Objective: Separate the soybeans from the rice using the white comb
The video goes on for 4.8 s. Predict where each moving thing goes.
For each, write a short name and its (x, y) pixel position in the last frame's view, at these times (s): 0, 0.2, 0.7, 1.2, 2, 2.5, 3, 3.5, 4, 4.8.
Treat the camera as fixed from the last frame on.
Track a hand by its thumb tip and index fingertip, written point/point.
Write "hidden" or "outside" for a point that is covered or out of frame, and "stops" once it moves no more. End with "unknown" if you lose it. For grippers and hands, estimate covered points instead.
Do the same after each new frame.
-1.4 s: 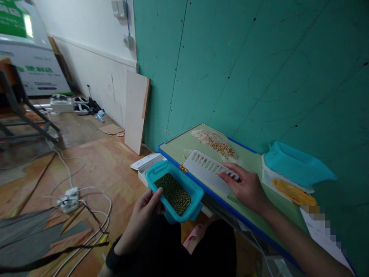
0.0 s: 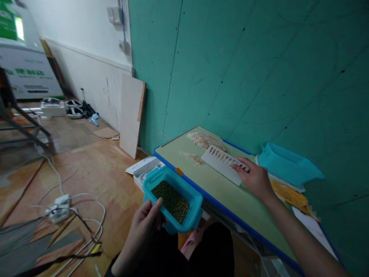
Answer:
white slotted plastic comb: (225, 165) (224, 167) (220, 169) (214, 170) (212, 174) (210, 180) (201, 176) (223, 163) (216, 165) (211, 168)
right hand: (233, 164)/(233, 159) (233, 166)/(232, 162) (229, 169)/(228, 164) (224, 171)/(223, 166) (224, 179)/(221, 173) (224, 188)/(219, 182) (213, 179)/(209, 174) (232, 163)/(232, 158) (225, 165)/(225, 159) (222, 167)/(221, 162)

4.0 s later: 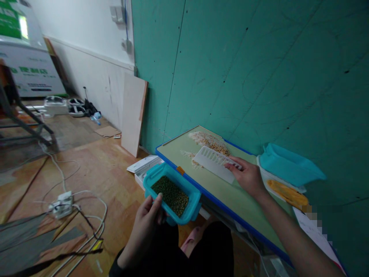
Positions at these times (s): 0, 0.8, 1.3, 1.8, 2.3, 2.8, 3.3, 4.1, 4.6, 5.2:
white slotted plastic comb: (217, 164) (212, 167) (219, 172) (227, 180) (223, 185) (219, 178) (214, 184) (206, 172) (206, 175) (205, 176)
teal container of green beans: (172, 195) (172, 194) (172, 195) (179, 200) (180, 199) (179, 199) (179, 199) (174, 196) stops
left hand: (162, 195)/(162, 207) (162, 196)/(163, 207) (165, 198)/(164, 209) (172, 202)/(170, 214) (171, 202)/(170, 215) (170, 201)/(170, 214) (170, 201)/(170, 214) (165, 197)/(164, 208) stops
right hand: (226, 164)/(226, 158) (223, 166)/(222, 161) (230, 173)/(228, 167) (240, 182)/(237, 177) (238, 191)/(234, 184) (230, 182)/(227, 176) (228, 188)/(224, 182) (218, 175)/(214, 170) (218, 179)/(212, 174) (218, 180)/(212, 174)

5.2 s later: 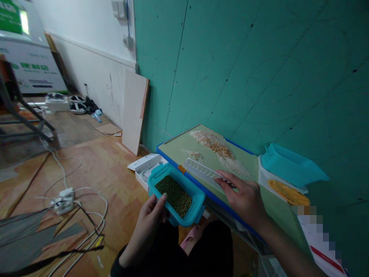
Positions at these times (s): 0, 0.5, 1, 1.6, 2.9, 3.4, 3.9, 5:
white slotted plastic comb: (208, 175) (208, 171) (212, 182) (207, 168) (195, 167) (201, 163) (205, 159) (223, 153)
right hand: (220, 179)/(215, 174) (219, 175)/(216, 169) (221, 180)/(220, 175) (216, 167)/(214, 164) (190, 180)/(187, 166) (203, 178)/(198, 165) (209, 172)/(204, 160) (227, 167)/(224, 158)

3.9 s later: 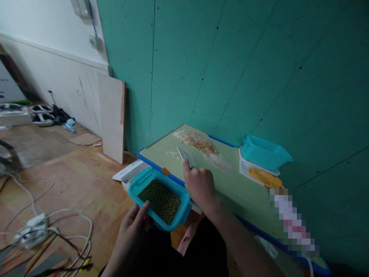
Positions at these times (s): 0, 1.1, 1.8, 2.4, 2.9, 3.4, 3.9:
white slotted plastic comb: (186, 158) (203, 151) (218, 160) (210, 155) (209, 146) (212, 152) (207, 152)
left hand: (150, 203)/(148, 214) (155, 204)/(150, 213) (152, 205)/(151, 204) (150, 203)/(148, 215) (150, 202)/(150, 212) (151, 203)/(149, 215) (152, 203)/(149, 217)
right hand: (191, 171)/(186, 160) (208, 164)/(205, 155) (224, 157)/(223, 156) (216, 153)/(215, 148) (216, 143)/(215, 140) (219, 148)/(218, 144) (215, 148)/(213, 144)

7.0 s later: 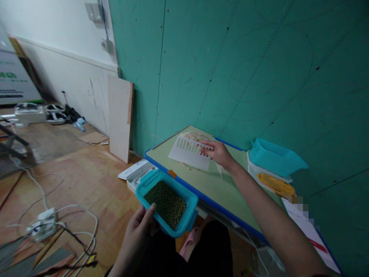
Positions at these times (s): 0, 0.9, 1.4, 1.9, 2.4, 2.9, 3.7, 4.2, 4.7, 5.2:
white slotted plastic comb: (190, 153) (219, 169) (214, 170) (206, 176) (202, 164) (193, 159) (191, 165) (190, 172) (204, 154) (192, 151)
right hand: (199, 148)/(197, 142) (227, 165)/(225, 159) (224, 167)/(221, 161) (216, 176)/(212, 169) (213, 167)/(210, 160) (201, 158)/(198, 152) (200, 164)/(195, 157) (201, 174)/(195, 165) (213, 153)/(211, 147) (200, 150)/(197, 144)

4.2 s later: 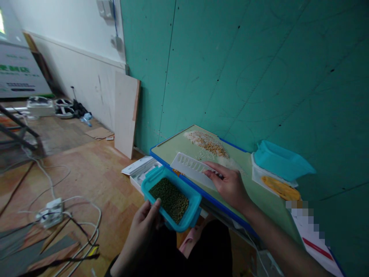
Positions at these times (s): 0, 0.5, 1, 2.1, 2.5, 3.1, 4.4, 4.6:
white slotted plastic comb: (195, 170) (209, 153) (197, 150) (193, 153) (193, 157) (196, 161) (202, 181) (209, 163)
left hand: (160, 200)/(160, 212) (160, 200)/(159, 211) (160, 201)/(158, 214) (160, 200)/(159, 211) (160, 201)/(159, 212) (160, 200)/(158, 213) (167, 206)/(165, 215) (167, 205)/(165, 213)
right hand: (206, 172)/(201, 164) (219, 153)/(217, 147) (205, 149)/(202, 143) (202, 151)/(198, 144) (203, 155)/(199, 148) (205, 158)/(202, 152) (214, 185)/(207, 176) (220, 166)/(217, 158)

